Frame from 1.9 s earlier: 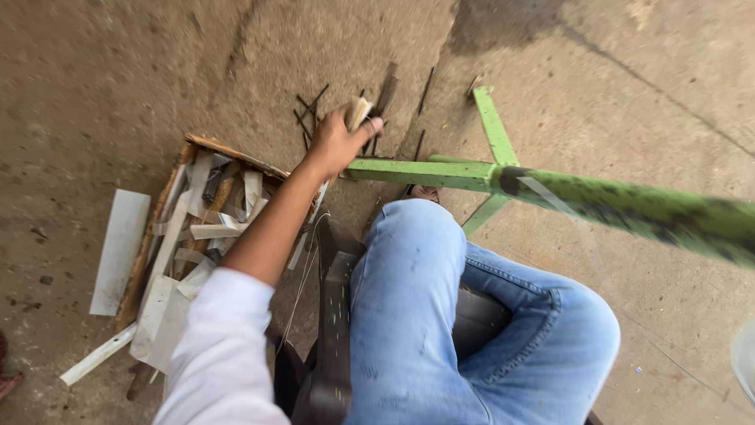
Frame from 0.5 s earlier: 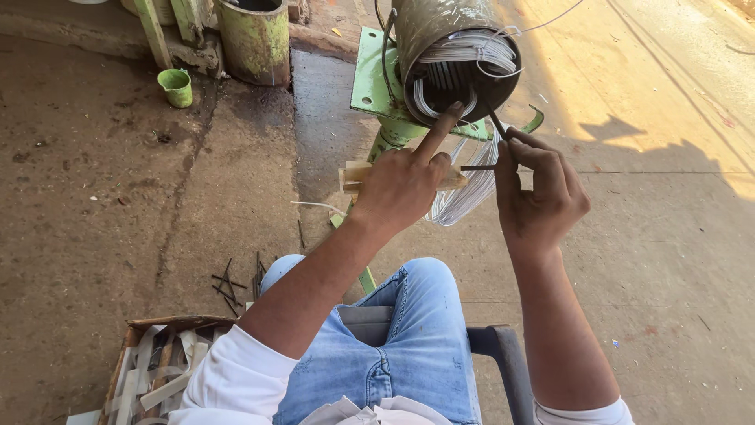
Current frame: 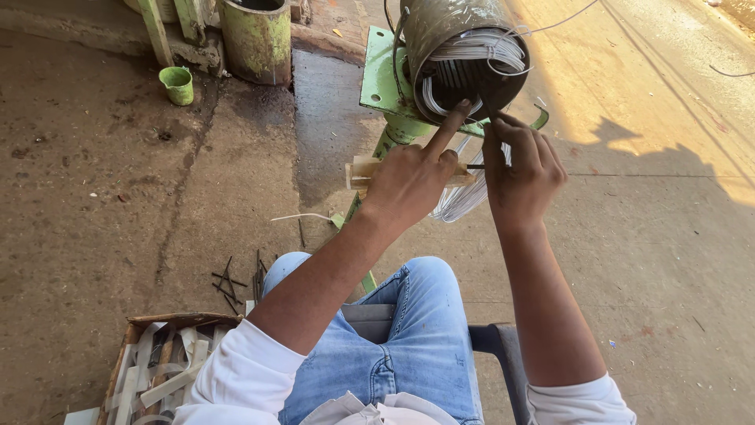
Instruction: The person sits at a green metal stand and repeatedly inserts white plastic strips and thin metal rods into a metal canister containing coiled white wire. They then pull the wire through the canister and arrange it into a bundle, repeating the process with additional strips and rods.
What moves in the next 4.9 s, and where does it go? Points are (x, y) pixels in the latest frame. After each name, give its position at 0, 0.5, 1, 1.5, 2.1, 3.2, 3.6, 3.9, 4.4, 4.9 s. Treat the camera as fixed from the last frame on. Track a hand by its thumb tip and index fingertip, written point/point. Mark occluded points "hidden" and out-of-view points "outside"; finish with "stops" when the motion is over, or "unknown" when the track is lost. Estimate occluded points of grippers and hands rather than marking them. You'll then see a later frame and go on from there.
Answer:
bunch of white plastic strips: (399, 175) (400, 181) (397, 176) (376, 185) (362, 189) (371, 193) (371, 190) (368, 183) (380, 69) (401, 108)
thin dark metal rod: (474, 166) (480, 174) (479, 171) (476, 127) (433, 98) hidden hidden hidden hidden hidden
left hand: (430, 168)/(431, 165) (431, 173)/(439, 168) (424, 174)/(435, 167) (422, 171)/(421, 170) (426, 181)/(423, 171) (437, 182)/(433, 182) (438, 182)/(432, 187) (428, 176)/(428, 155) (407, 73)/(402, 15) (412, 114)/(428, 57)
right hand: (488, 121)/(495, 123) (471, 102)/(545, 51) (495, 168)/(498, 165) (497, 164)/(506, 167) (426, 122)/(435, 120) (431, 95)/(430, 79) (422, 70)/(433, 73) (438, 85)/(439, 78) (429, 137)/(439, 97) (446, 143)/(450, 126)

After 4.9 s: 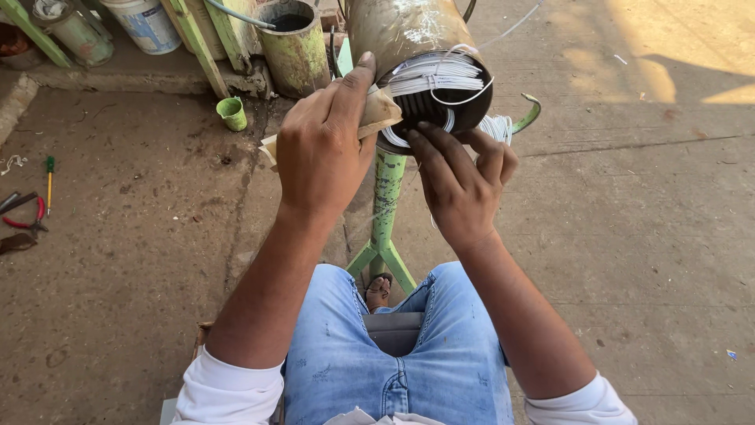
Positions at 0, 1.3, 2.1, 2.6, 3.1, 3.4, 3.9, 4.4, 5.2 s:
bunch of white plastic strips: (354, 122) (331, 264) (320, 288) (325, 289) (374, 298) (395, 291) (397, 323) (373, 295) (374, 306)
white plastic strip: hidden (491, 187) (408, 164) (397, 110) stops
wide off-white plastic strip: hidden hidden hidden hidden hidden hidden (424, 320) (464, 163) (467, 158)
left hand: (375, 124)/(364, 65) (348, 232)/(354, 229) (330, 253)/(335, 252) (331, 252)/(344, 250) (387, 266)/(396, 239) (427, 302)/(415, 285) (416, 337)/(423, 325) (402, 284)/(402, 283) (404, 293)/(403, 297)
right hand: (418, 150)/(415, 131) (537, 238)/(549, 242) (424, 211)/(425, 206) (400, 110)/(411, 86) (428, 271)/(404, 250) (420, 294)/(422, 278) (461, 332)/(437, 326) (494, 213)/(497, 214) (504, 198)/(498, 202)

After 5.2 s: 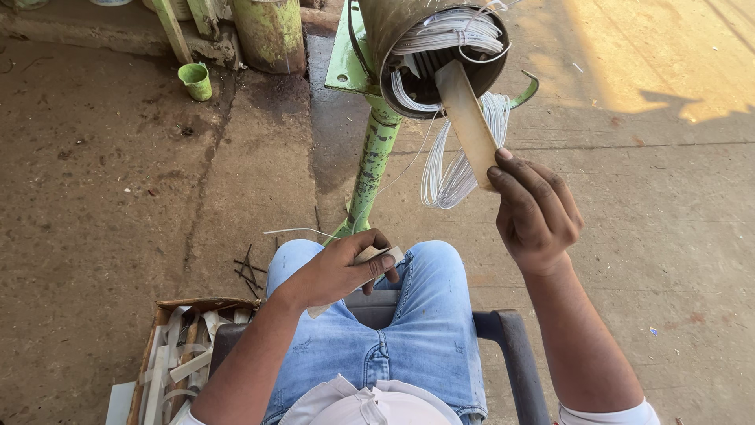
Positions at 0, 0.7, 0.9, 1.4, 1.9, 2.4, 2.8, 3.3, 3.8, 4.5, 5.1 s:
bunch of white plastic strips: (363, 272) (370, 280) (377, 261) (352, 233) (348, 222) (345, 235) (349, 245) hidden hidden hidden hidden
wide off-white plastic strip: (470, 124) (451, 67) (451, 68) (449, 71) (449, 71) (449, 71) (449, 71) (449, 71) (449, 71) (449, 71) hidden
white plastic strip: hidden hidden hidden (415, 210) (436, 91) (403, 83) (400, 75) (405, 63) (405, 63) hidden hidden
white plastic strip with green spot: hidden hidden hidden hidden hidden hidden hidden (407, 205) (576, 174) (540, 117) (498, 97)
left hand: (395, 258)/(391, 264) (403, 248)/(408, 251) (391, 235)/(392, 229) (358, 185)/(373, 197) (375, 206)/(377, 205) (369, 223)/(372, 224) (367, 219)/(363, 201) (387, 192)/(388, 172) (478, 164)/(462, 104) (455, 130)/(474, 80) (459, 118)/(461, 76)
right hand: (500, 166)/(495, 168) (449, 84)/(438, 48) (466, 99)/(430, 64) (457, 242)/(463, 232) (454, 107)/(456, 101) (396, 103)/(417, 57) (399, 71)/(407, 66) (421, 244)/(433, 190) (599, 219)/(607, 209) (555, 144)/(569, 157) (515, 123)/(525, 126)

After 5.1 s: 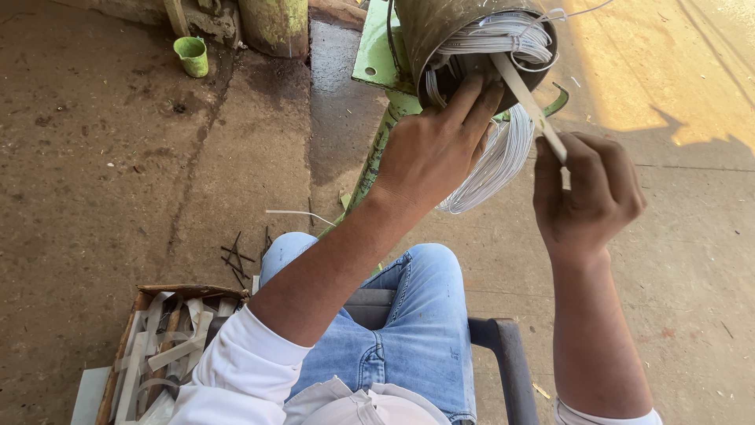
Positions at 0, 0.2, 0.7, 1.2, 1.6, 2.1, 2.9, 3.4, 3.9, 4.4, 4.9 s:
white plastic strip with green spot: (530, 109) (518, 102) (518, 94) (522, 97) (515, 94) (526, 99) (521, 81) (521, 74) (517, 70) (514, 55) (509, 53)
left hand: (483, 125)/(490, 83) (481, 137)/(499, 86) (491, 148)/(486, 126) (490, 147)/(487, 128) (489, 145)/(482, 132) (499, 145)/(486, 132) (486, 146)/(478, 136) (475, 147)/(470, 134) (478, 149)/(463, 139) (486, 143)/(459, 130) (487, 137)/(462, 125)
right hand: (544, 136)/(554, 141) (525, 104)/(531, 110) (501, 135)/(538, 127) (512, 105)/(533, 100) (513, 96)/(522, 98) (521, 111)/(530, 110) (510, 114)/(498, 63) (530, 125)/(506, 52) (525, 126)/(498, 53) (507, 85)/(512, 65) (495, 80)/(495, 46)

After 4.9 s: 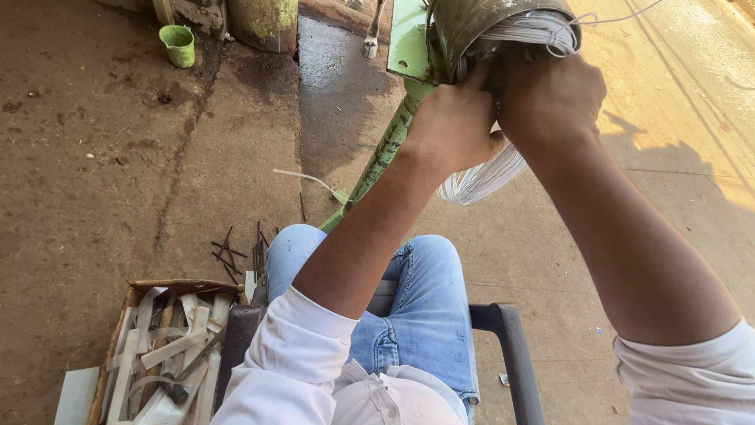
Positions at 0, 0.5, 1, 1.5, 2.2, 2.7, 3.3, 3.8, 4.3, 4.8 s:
coil of white wire: (484, 175) (484, 175) (484, 175) (484, 175) (539, 142) (518, 231) (440, 256) (413, 243) (401, 276) (435, 296)
left hand: (503, 131)/(478, 119) (495, 135)/(475, 125) (490, 143)/(478, 135) (522, 132)/(489, 126) (466, 262)/(451, 256) (470, 314)/(473, 295) (371, 238)/(411, 234) (331, 240)/(383, 236) (330, 269)/(366, 319) (394, 240)/(436, 292)
right hand: (513, 79)/(514, 48) (510, 99)/(513, 65) (534, 151)/(523, 80) (538, 192)/(536, 168) (548, 93)/(535, 77) (583, 242)/(571, 237) (443, 329)/(449, 300) (431, 313)/(442, 298) (467, 324)/(467, 328) (473, 301)/(456, 261)

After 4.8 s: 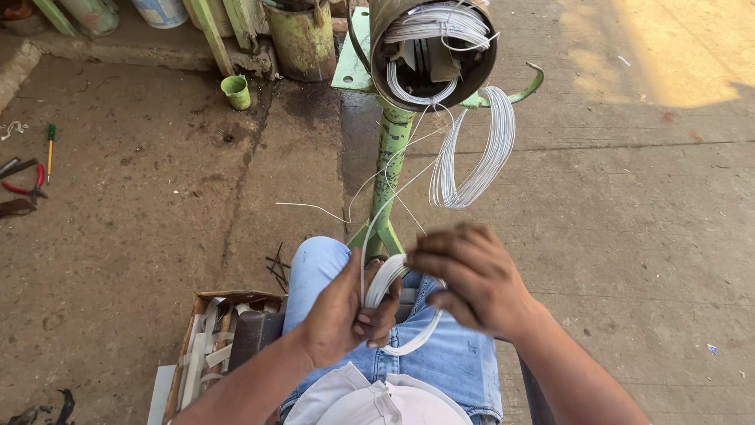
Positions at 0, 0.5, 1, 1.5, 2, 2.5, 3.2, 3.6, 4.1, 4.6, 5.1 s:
cylindrical metal canister with wire windings: (432, 47) (432, 47) (432, 47) (432, 47) (432, 47) (432, 47) (432, 47) (432, 47) (432, 47) (432, 47) (438, 7)
coil of white wire: (403, 302) (408, 279) (420, 276) (404, 260) (416, 242) (424, 248) (413, 216) (431, 178) (445, 166) (467, 173) (495, 150)
left hand: (353, 247)/(398, 298) (383, 275)/(415, 282) (379, 264)/(408, 206) (382, 240)/(401, 185) (374, 218)/(402, 170) (387, 235)/(421, 192) (396, 179)/(433, 159) (404, 127)/(440, 119) (404, 133)/(385, 192) outside outside
right hand: (421, 306)/(410, 265) (429, 240)/(419, 211) (435, 217)/(434, 210) (406, 344)/(468, 231) (429, 297)/(451, 247) (410, 293)/(413, 288) (400, 271)/(407, 209) (401, 239)/(401, 189) (459, 206)/(417, 176) (478, 211)/(445, 169) (521, 207)/(491, 143)

